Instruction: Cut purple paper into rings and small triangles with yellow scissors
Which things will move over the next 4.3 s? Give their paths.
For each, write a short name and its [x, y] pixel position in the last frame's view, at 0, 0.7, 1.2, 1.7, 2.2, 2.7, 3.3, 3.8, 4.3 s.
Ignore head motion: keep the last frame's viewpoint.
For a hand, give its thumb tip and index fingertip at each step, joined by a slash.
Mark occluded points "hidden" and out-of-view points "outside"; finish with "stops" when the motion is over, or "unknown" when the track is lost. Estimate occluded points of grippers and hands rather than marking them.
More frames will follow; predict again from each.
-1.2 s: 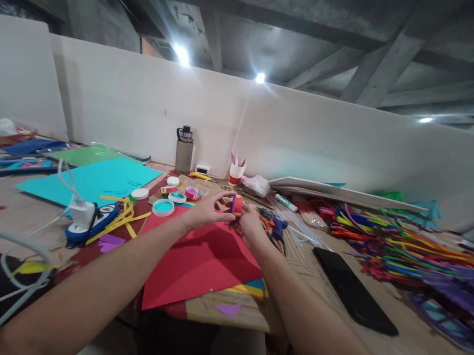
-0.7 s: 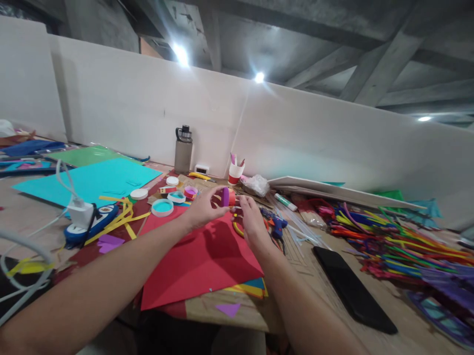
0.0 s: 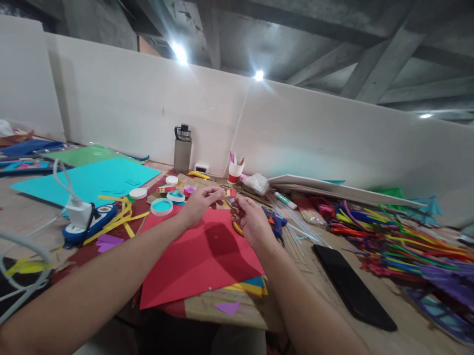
red paper cup piece with purple paper: [223, 195] [218, 202] [215, 198] [213, 194] [207, 188] [208, 191] stops
yellow-handled scissors: [236, 221] [237, 218] [237, 217] [239, 198] [236, 200] [230, 203] stops
left hand: [225, 191]/[227, 194] [222, 195]/[222, 192] [220, 189]/[218, 188] [219, 190]/[216, 185] [213, 183]/[211, 178] [214, 187]/[215, 182] [216, 189]/[215, 186] stops
right hand: [235, 198]/[236, 198] [219, 206]/[218, 202] [242, 221]/[247, 218] [238, 207]/[240, 188] [230, 207]/[231, 193] [226, 210]/[228, 196] stops

